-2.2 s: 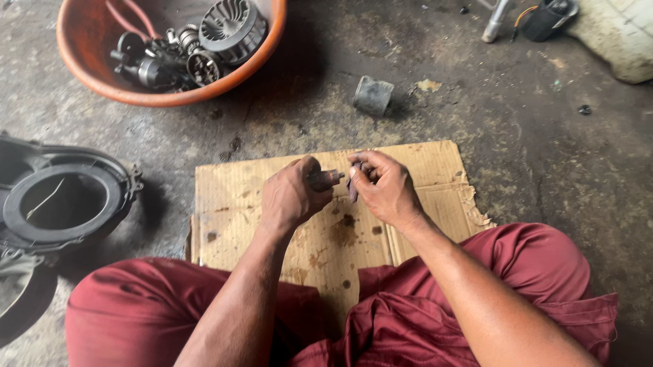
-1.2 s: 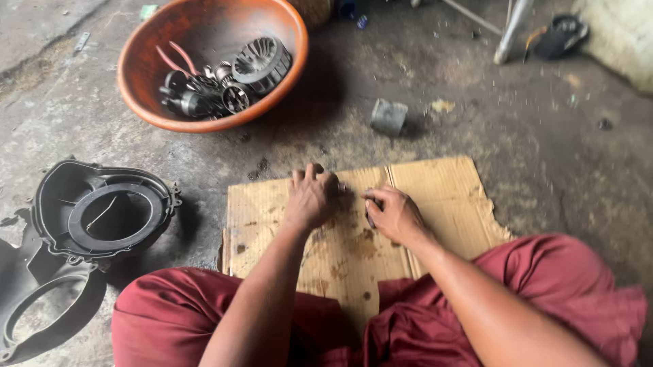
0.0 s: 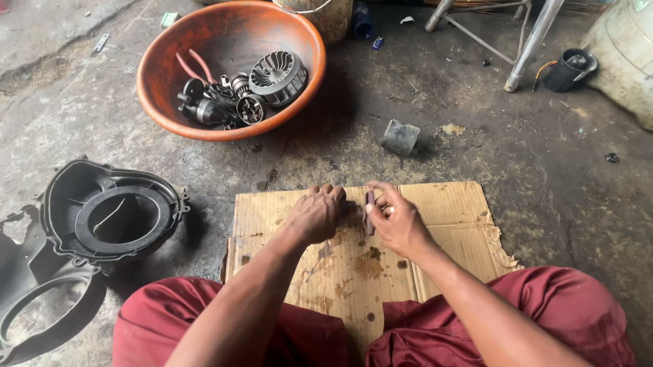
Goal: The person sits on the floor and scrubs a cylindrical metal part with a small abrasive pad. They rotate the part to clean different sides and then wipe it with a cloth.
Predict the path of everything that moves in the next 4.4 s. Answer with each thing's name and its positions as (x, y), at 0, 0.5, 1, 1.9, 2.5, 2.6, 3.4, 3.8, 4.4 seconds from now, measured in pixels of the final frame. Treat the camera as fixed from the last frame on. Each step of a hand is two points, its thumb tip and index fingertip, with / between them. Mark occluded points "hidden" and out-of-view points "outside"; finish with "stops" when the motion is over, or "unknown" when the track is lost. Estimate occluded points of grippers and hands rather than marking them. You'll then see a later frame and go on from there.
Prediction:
cylindrical metal motor armature: (342, 208) (339, 201) (334, 202) stops
small maroon abrasive pad: (369, 212) (353, 198) (351, 204) (348, 185) (355, 208) (352, 198) (344, 174) (344, 188) (345, 174)
left hand: (340, 211)/(339, 194) (342, 216)/(345, 189) (337, 215)/(334, 188) (325, 222)/(332, 188) (326, 222)/(333, 188) (328, 221)/(333, 189) (324, 219)/(333, 189) stops
right hand: (373, 212)/(373, 189) (354, 202)/(354, 188) (354, 206)/(355, 194) (344, 182)/(346, 178) (350, 204)/(353, 199) (355, 202)/(358, 199) (341, 167)/(344, 166) (346, 180)/(349, 178) (343, 168)/(347, 168)

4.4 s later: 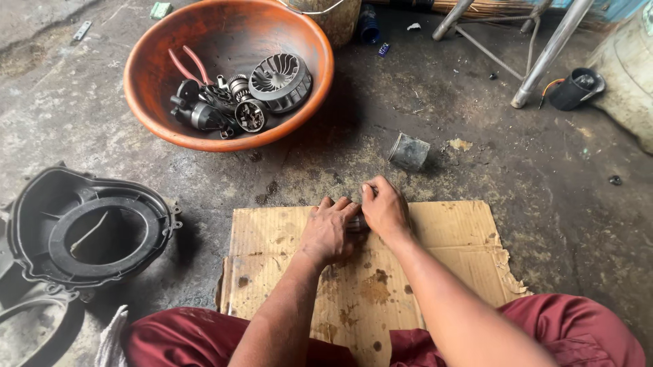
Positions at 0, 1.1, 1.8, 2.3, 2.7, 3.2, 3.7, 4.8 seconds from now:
cylindrical metal motor armature: (354, 223) (359, 224) (353, 224) (376, 220) (393, 227) (390, 219) (387, 223) (359, 210)
small maroon abrasive pad: (369, 192) (382, 222) (369, 197) (443, 234) (418, 227) (416, 218) (408, 224) (390, 225)
left hand: (350, 237)/(358, 204) (351, 239)/(357, 203) (353, 237)/(354, 207) (376, 237)/(382, 206) (390, 234)/(405, 207) (388, 230)/(398, 200) (382, 231)/(392, 204) (330, 170)/(337, 185)
right hand: (367, 186)/(371, 186) (374, 215)/(378, 212) (366, 194)/(370, 195) (442, 209)/(432, 203) (421, 215)/(407, 216) (420, 201)/(405, 218) (413, 210)/(397, 214) (377, 232)/(391, 215)

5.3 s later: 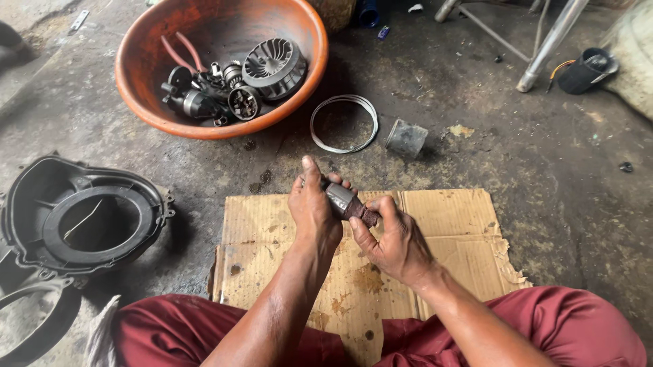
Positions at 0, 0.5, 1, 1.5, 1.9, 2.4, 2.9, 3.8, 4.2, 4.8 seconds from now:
small maroon abrasive pad: (369, 216) (361, 216) (372, 226) (371, 222) (371, 225) (367, 219) (369, 214) (371, 219) (368, 217) (372, 230)
right hand: (356, 217)/(371, 209) (359, 210)/(365, 209) (373, 201)/(362, 214) (374, 197)/(357, 212) (374, 198)/(355, 213) (360, 213)/(366, 214) (353, 220)/(369, 210) (360, 214)/(373, 210) (356, 220)/(373, 209) (371, 200)/(360, 213)

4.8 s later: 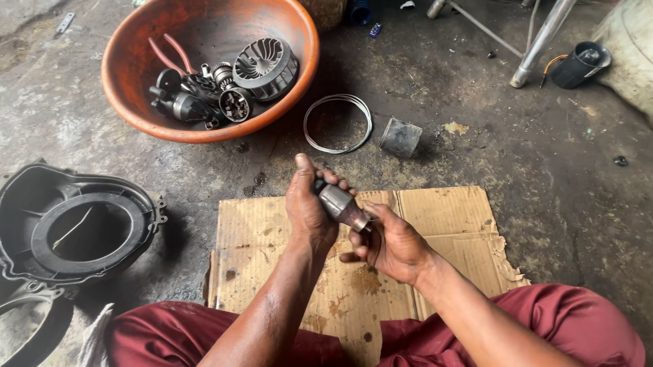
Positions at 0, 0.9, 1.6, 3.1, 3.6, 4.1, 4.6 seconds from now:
small maroon abrasive pad: (366, 233) (364, 235) (364, 219) (356, 222) (366, 217) stops
right hand: (365, 203)/(354, 216) (364, 204)/(348, 217) (352, 217)/(368, 206) (360, 211)/(362, 213) (358, 215)/(362, 210) (348, 224)/(363, 211) (353, 215)/(362, 207)

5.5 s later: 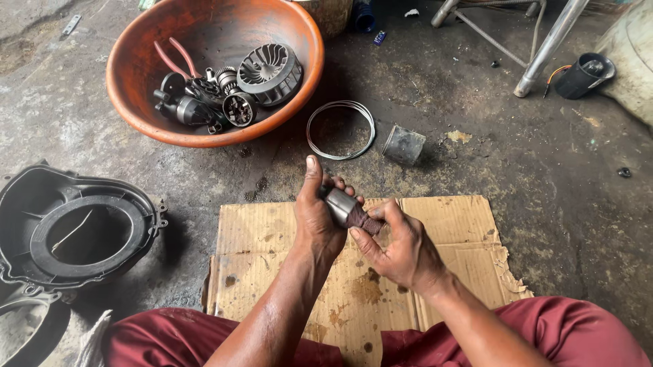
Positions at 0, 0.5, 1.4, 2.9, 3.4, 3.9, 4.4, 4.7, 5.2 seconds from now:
cylindrical metal motor armature: (343, 207) (338, 204) (340, 203) (360, 201) (345, 201) (347, 204) stops
small maroon abrasive pad: (371, 225) (370, 222) (374, 223) (398, 226) (376, 216) (375, 235) (380, 233) (362, 237) (374, 239)
left hand: (308, 157)/(327, 177) (305, 159)/(321, 178) (304, 157)/(322, 176) (352, 171)/(353, 166) (321, 160)/(332, 171) stops
right hand: (356, 227)/(373, 218) (358, 222)/(375, 214) (361, 220)/(379, 214) (392, 194)/(375, 210) (370, 207)/(379, 205) (374, 203)/(362, 211) (380, 203)/(359, 212) (373, 209)/(370, 208) (375, 204)/(359, 217)

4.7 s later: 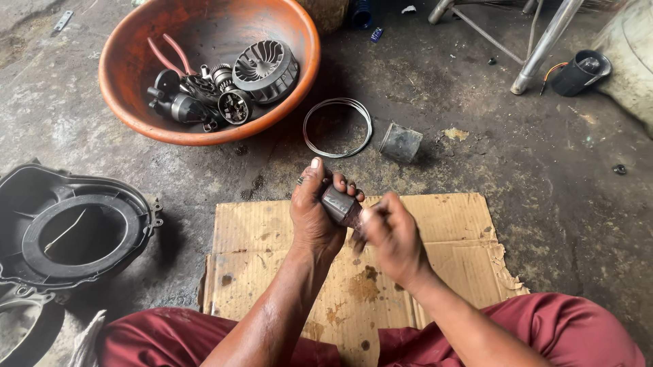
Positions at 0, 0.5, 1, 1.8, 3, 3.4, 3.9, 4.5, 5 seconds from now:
cylindrical metal motor armature: (340, 205) (343, 205) (345, 201) (341, 202) (330, 191) (364, 212) (362, 219) (368, 220) (369, 231)
small maroon abrasive pad: (360, 234) (372, 236) (375, 232) (370, 235) (383, 202) (396, 189) (394, 189) (400, 201) (404, 204)
left hand: (315, 157)/(328, 171) (318, 158)/(327, 170) (316, 153)/(334, 169) (312, 153)/(330, 171) (297, 149)/(312, 161) (391, 190)/(386, 180) (388, 184)/(387, 189) (387, 192)/(385, 183) (388, 193)/(391, 193)
right hand: (371, 207)/(368, 205) (374, 201)/(357, 215) (379, 200)/(356, 214) (371, 207)/(359, 214) (402, 175)/(379, 188) (409, 177)/(388, 187) (404, 186)/(394, 191) (401, 195)/(410, 178) (406, 200)/(404, 184)

